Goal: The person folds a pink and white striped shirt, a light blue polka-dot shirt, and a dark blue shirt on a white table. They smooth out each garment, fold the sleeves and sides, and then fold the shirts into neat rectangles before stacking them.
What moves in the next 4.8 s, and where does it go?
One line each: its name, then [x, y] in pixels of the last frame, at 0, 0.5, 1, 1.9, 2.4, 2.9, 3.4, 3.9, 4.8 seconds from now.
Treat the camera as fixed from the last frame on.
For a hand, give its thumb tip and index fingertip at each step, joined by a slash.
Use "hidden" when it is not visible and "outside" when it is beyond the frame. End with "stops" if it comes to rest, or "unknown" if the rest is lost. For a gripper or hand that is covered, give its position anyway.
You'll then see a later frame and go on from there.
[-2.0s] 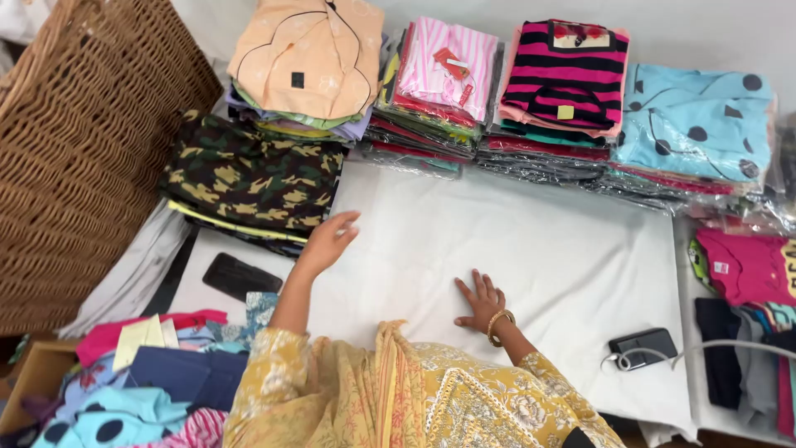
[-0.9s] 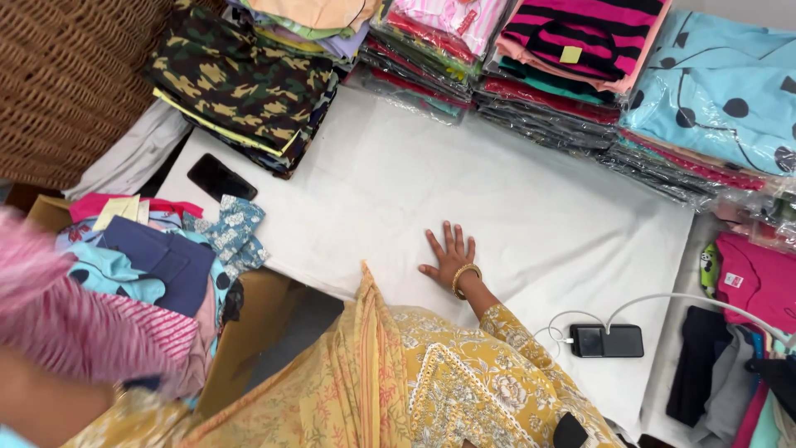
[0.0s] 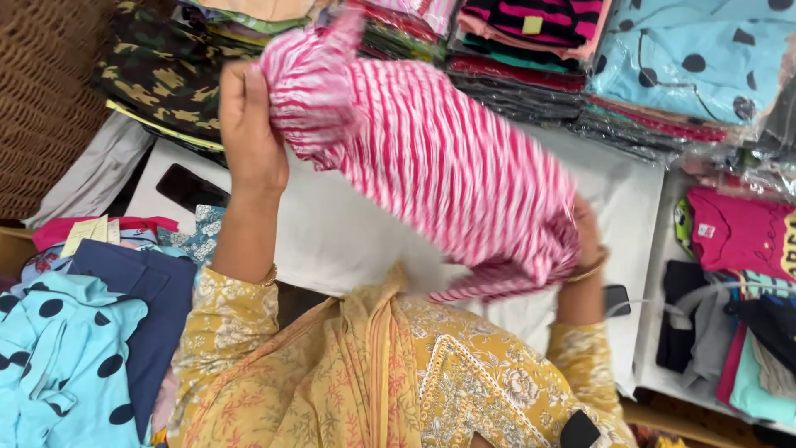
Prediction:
pink and white striped shirt: [429, 168] [418, 185] [417, 189] [444, 157] [442, 185] [453, 202] [437, 201] [435, 196] [438, 202]
black power bank: [614, 301] [614, 301] [614, 301] [614, 301] [614, 301] [614, 301] [611, 279] [613, 270] [646, 258]
left hand: [255, 79]/[269, 83] [351, 245]/[357, 235] [288, 249]/[292, 240] [250, 74]/[267, 60] [251, 76]/[262, 47] [285, 182]/[271, 166] [303, 232]/[299, 221] [300, 221]/[287, 198] [297, 169]/[305, 163]
right hand: [565, 206]/[550, 189] [521, 213]/[523, 205] [504, 199]/[505, 185] [714, 212]/[711, 196] [666, 213]/[668, 200] [620, 245]/[629, 235] [562, 269]/[572, 264] [576, 283]/[576, 276] [591, 249]/[596, 231]

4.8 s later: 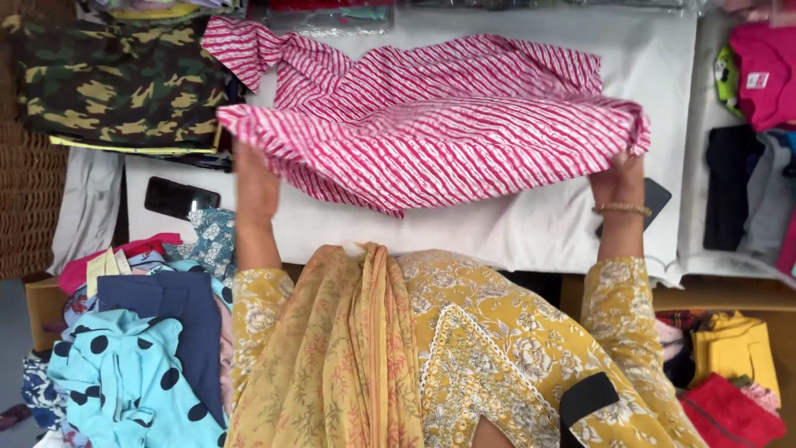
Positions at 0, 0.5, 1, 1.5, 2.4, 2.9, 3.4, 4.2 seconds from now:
pink and white striped shirt: [429, 131] [404, 26] [412, 70] [410, 117] [431, 110] [426, 123] [427, 135] [427, 143]
black power bank: [644, 204] [644, 204] [644, 204] [644, 204] [644, 204] [644, 204] [644, 204] [677, 201]
left hand: [258, 143]/[266, 134] outside [148, 125]/[150, 111] [263, 206]/[260, 197] [228, 164]/[217, 141] [264, 194]/[248, 183] [264, 200]/[258, 201] [272, 211]/[261, 210]
right hand: [609, 148]/[615, 123] outside [664, 95]/[689, 88] [579, 169]/[589, 164] [624, 157]/[623, 145] [582, 189]/[612, 184] [588, 202]/[604, 208] [625, 170]/[635, 171]

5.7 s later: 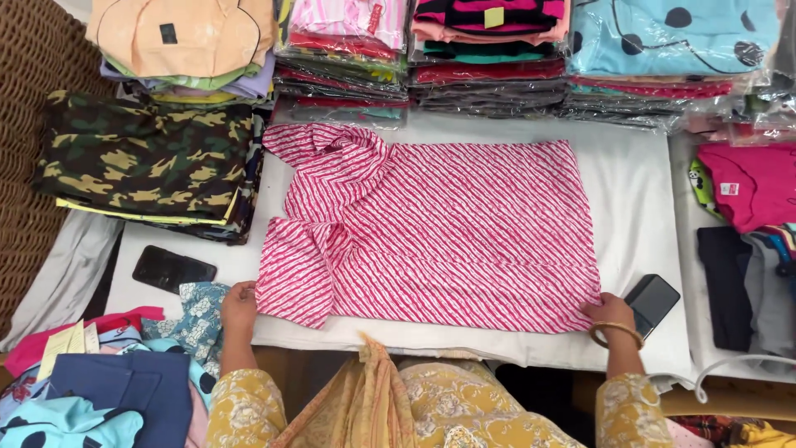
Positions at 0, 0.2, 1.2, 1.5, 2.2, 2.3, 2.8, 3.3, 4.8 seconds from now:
pink and white striped shirt: [429, 234] [436, 235] [436, 235] [436, 235] [417, 246] [421, 239] [404, 239] [379, 245] [424, 233]
left hand: [252, 290]/[254, 282] [270, 277]/[269, 267] [377, 272]/[366, 245] [379, 297]/[370, 272] [353, 292]/[364, 279] [365, 329]/[377, 312] [282, 315]/[280, 310] [264, 316]/[258, 312] [271, 291]/[267, 291]
right hand: [582, 304]/[596, 299] [570, 291]/[584, 278] [529, 277]/[539, 251] [553, 270]/[568, 246] [363, 248]/[356, 235] [360, 233]/[356, 219] [393, 300]/[395, 270] [367, 257]/[367, 239] [434, 285]/[441, 260]

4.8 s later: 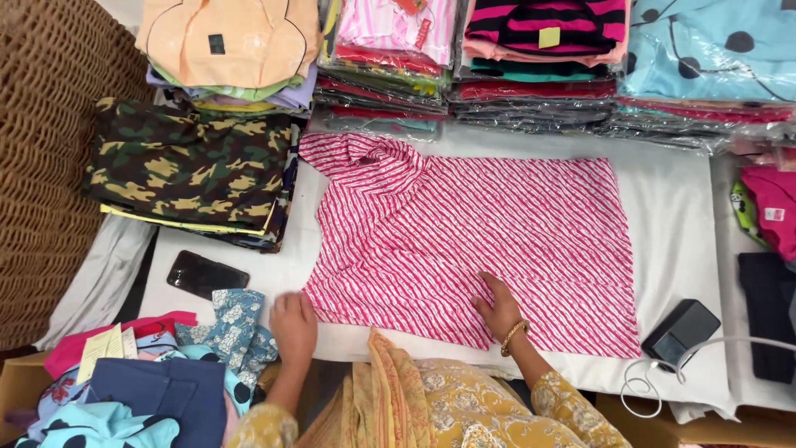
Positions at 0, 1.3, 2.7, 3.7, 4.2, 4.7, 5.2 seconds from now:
left hand: [311, 299]/[306, 298] [323, 292]/[313, 285] [393, 295]/[385, 268] [405, 273]/[395, 246] [401, 236]/[390, 212] [415, 217]/[405, 196] [370, 161]/[390, 140]
right hand: [474, 297]/[482, 273] [475, 285]/[476, 265] [493, 301]/[508, 300] [579, 287]/[604, 270] [559, 234]/[568, 212] [539, 219]/[540, 198] [595, 182]/[587, 161]

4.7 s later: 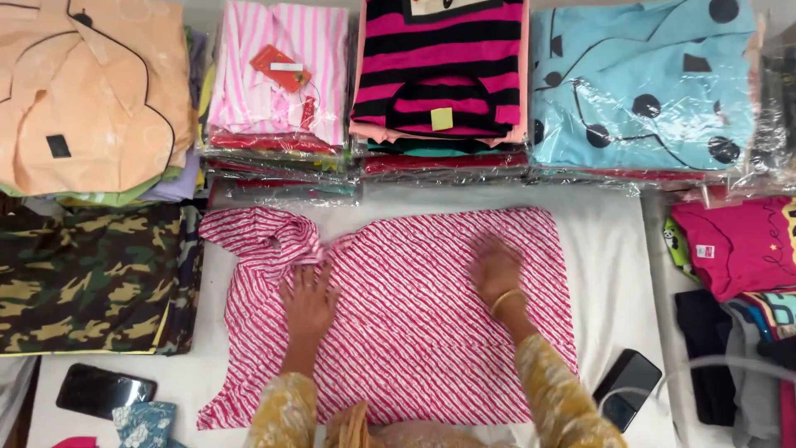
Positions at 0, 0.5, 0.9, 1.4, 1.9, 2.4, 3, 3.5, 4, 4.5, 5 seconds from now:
pink and white striped shirt: [398, 317] [406, 312] [415, 330] [389, 370] [400, 370] [403, 369] [394, 366] [398, 367] [403, 344] [416, 328] [416, 332]
left hand: [339, 288]/[327, 263] [282, 234]/[301, 208] [268, 250]/[267, 233] [185, 305]/[187, 286] [239, 400]/[232, 390] [238, 309]/[227, 301] [217, 321]/[208, 321] [226, 313]/[218, 310] [265, 293]/[244, 280] [269, 291]/[257, 272] [206, 428]/[186, 426]
right hand: [473, 269]/[473, 245] [530, 219]/[520, 197] [542, 235]/[540, 232] [570, 283]/[566, 278] [571, 355]/[565, 346] [579, 343]/[580, 336] [568, 307]/[578, 308] [555, 302]/[565, 294] [546, 272]/[564, 257] [558, 282]/[578, 260] [522, 330]/[536, 300]

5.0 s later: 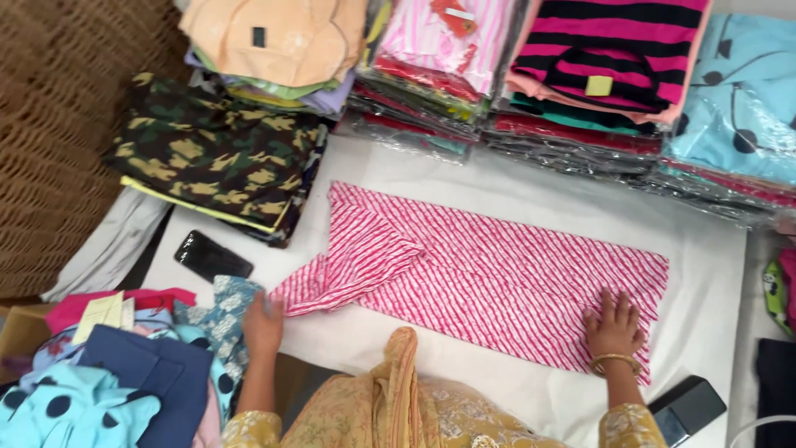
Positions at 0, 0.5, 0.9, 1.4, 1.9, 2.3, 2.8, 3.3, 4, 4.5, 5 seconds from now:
pink and white striped shirt: [485, 280] [474, 274] [480, 269] [477, 277] [470, 285] [472, 286] [480, 290] [478, 295] [488, 297] [486, 290] [486, 290]
left hand: [282, 296]/[265, 290] [345, 342]/[335, 323] [339, 350]/[346, 337] [324, 316]/[332, 311] [345, 254]/[362, 246] [342, 248]/[354, 247] [383, 240]/[384, 251] [361, 203]/[381, 229] [373, 210]/[370, 212] [385, 243]/[390, 223] [392, 251]/[398, 226]
right hand: [585, 310]/[606, 287] [437, 334]/[435, 292] [453, 285]/[451, 279] [402, 329]/[395, 338] [395, 349]/[398, 357] [397, 350]/[385, 346] [396, 361]/[415, 323] [486, 299]/[477, 293] [497, 284]/[521, 268] [386, 287]/[382, 276] [412, 309]/[411, 295]

